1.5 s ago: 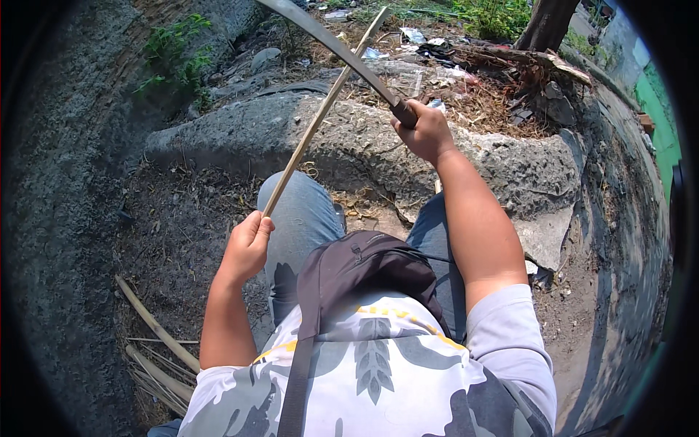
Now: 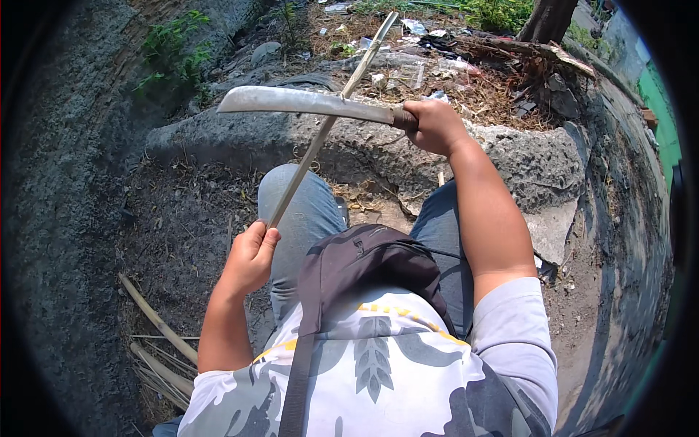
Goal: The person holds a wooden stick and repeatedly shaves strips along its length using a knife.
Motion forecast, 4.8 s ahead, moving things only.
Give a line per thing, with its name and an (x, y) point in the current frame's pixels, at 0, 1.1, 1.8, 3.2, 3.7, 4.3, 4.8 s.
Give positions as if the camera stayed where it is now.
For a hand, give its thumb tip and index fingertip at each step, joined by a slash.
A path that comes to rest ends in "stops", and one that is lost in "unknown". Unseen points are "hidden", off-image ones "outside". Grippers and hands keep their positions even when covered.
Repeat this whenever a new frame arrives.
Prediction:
thin wooden stick: (331, 119) (337, 113) (326, 108) (314, 125) (328, 131) (329, 142) (320, 135)
machete with brown handle: (331, 105) (315, 151) (321, 137) (359, 63) (338, 113) (348, 108) (359, 95)
left hand: (276, 228)/(274, 241) (287, 220)/(283, 234) (267, 221)/(265, 234) (264, 234)/(260, 247) (266, 237)/(260, 249) (265, 244)/(258, 255) (270, 233)/(265, 245)
right hand: (409, 127)/(407, 120) (388, 139)/(391, 134) (399, 132)/(400, 125) (413, 118)/(417, 114) (409, 130)/(413, 124) (419, 131)/(416, 122) (399, 131)/(415, 123)

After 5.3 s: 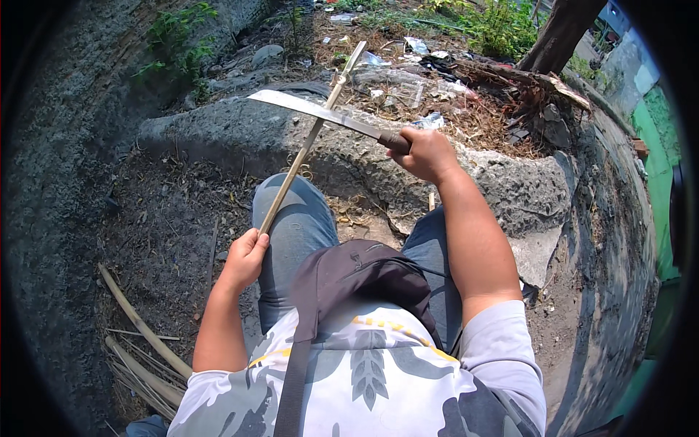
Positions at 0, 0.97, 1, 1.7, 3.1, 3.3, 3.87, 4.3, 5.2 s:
thin wooden stick: (312, 135) (316, 141) (316, 142) (319, 147) (332, 144) (332, 147) (335, 142) (320, 142) (320, 119)
machete with brown handle: (341, 119) (359, 107) (367, 100) (364, 110) (339, 124) (356, 122) (380, 97) (347, 121) (436, 89)
left hand: (266, 235)/(263, 248) (268, 236)/(264, 248) (268, 235)/(264, 248) (268, 236)/(265, 248) (269, 228)/(266, 243) (267, 231)/(264, 245) (270, 225)/(267, 240) (266, 229)/(256, 245) (264, 219)/(261, 225)
right hand: (390, 154)/(403, 146) (406, 148)/(410, 140) (411, 143)/(416, 137) (413, 148)/(413, 144) (403, 164)/(398, 159) (419, 144)/(417, 140) (406, 154)/(416, 152) (414, 146)/(414, 141) (430, 133)/(436, 134)

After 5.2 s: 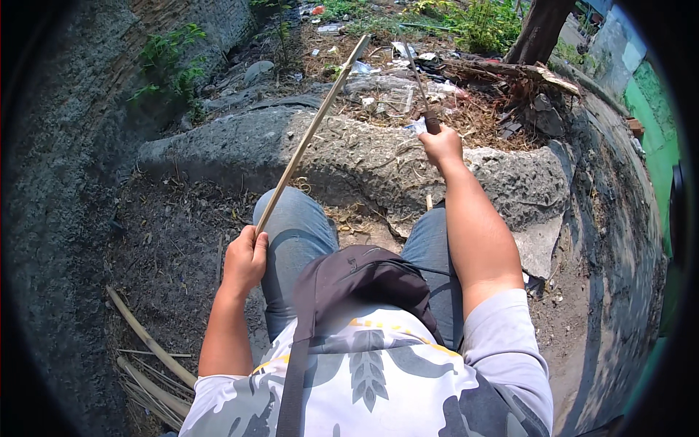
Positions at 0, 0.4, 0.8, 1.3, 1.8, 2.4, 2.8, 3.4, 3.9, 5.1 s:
thin wooden stick: (310, 132) (317, 124) (326, 136) (330, 122) (328, 126) (327, 122) (326, 120) (329, 124) stops
machete with brown handle: (422, 92) (325, 117) (340, 123) (329, 125) (320, 149) (321, 146) (345, 114) (319, 145) (326, 138) (312, 161)
left hand: (264, 233)/(261, 239) (269, 221)/(264, 229) (271, 223)/(267, 226) (276, 216)/(271, 217) (277, 214)/(271, 216) stops
right hand: (420, 136)/(426, 137) (385, 151)/(390, 142) (387, 155)/(397, 147) (381, 153)/(398, 146) (382, 164)/(393, 153) (380, 164)/(392, 150) (391, 156)/(402, 149) (377, 172)/(386, 164) (378, 167)/(387, 159) (378, 169)/(379, 162)

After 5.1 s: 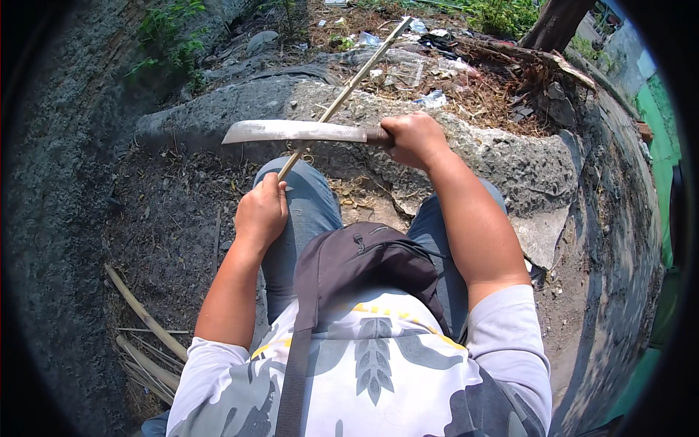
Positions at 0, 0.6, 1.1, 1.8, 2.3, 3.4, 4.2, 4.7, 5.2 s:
thin wooden stick: (343, 97) (344, 97) (345, 97) (335, 92) (336, 90) (322, 82) (324, 91) (324, 88) (320, 86)
machete with brown handle: (319, 131) (324, 120) (373, 73) (337, 91) (320, 124) (319, 139) stops
right hand: (389, 143)/(391, 135) (394, 143)/(396, 135) (409, 122)/(418, 120) (386, 136)/(392, 129) (400, 142)/(396, 132) (389, 155)/(382, 123) (385, 153)/(395, 137) stops

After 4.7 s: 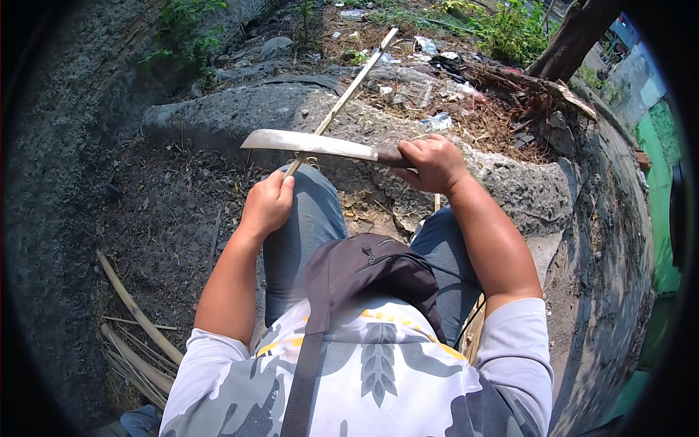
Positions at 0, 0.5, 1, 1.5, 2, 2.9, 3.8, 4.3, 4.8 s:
machete with brown handle: (336, 146) (335, 149) (340, 146) (338, 150) (347, 133) (378, 108) (370, 94) (354, 118) (354, 120)
right hand: (398, 170)/(405, 151) (396, 171)/(406, 153) (400, 166)/(417, 151) (394, 170)/(409, 156) (402, 158)/(417, 146) (422, 149)/(438, 142) (419, 141)/(434, 132) (407, 150)/(423, 139) (408, 149)/(425, 139)

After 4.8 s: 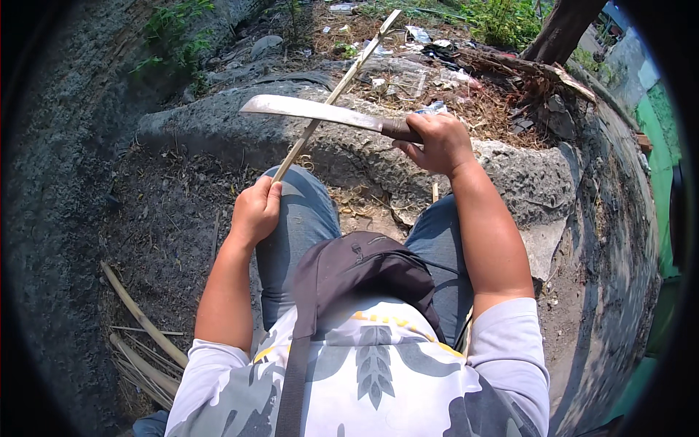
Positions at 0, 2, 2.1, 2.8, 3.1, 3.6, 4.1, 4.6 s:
thin wooden stick: (334, 95) (347, 105) (347, 104) (343, 103) (336, 98) (336, 96) (345, 105) (338, 100)
machete with brown handle: (340, 115) (390, 76) (389, 76) (393, 75) (339, 116) (363, 91) (386, 81) (369, 76)
right hand: (398, 140)/(415, 129) (414, 127)/(430, 126) (416, 126)/(432, 126) (420, 123)/(438, 125) (395, 146)/(412, 136) (403, 135)/(421, 129) (414, 127)/(431, 129) (407, 124)/(425, 121)

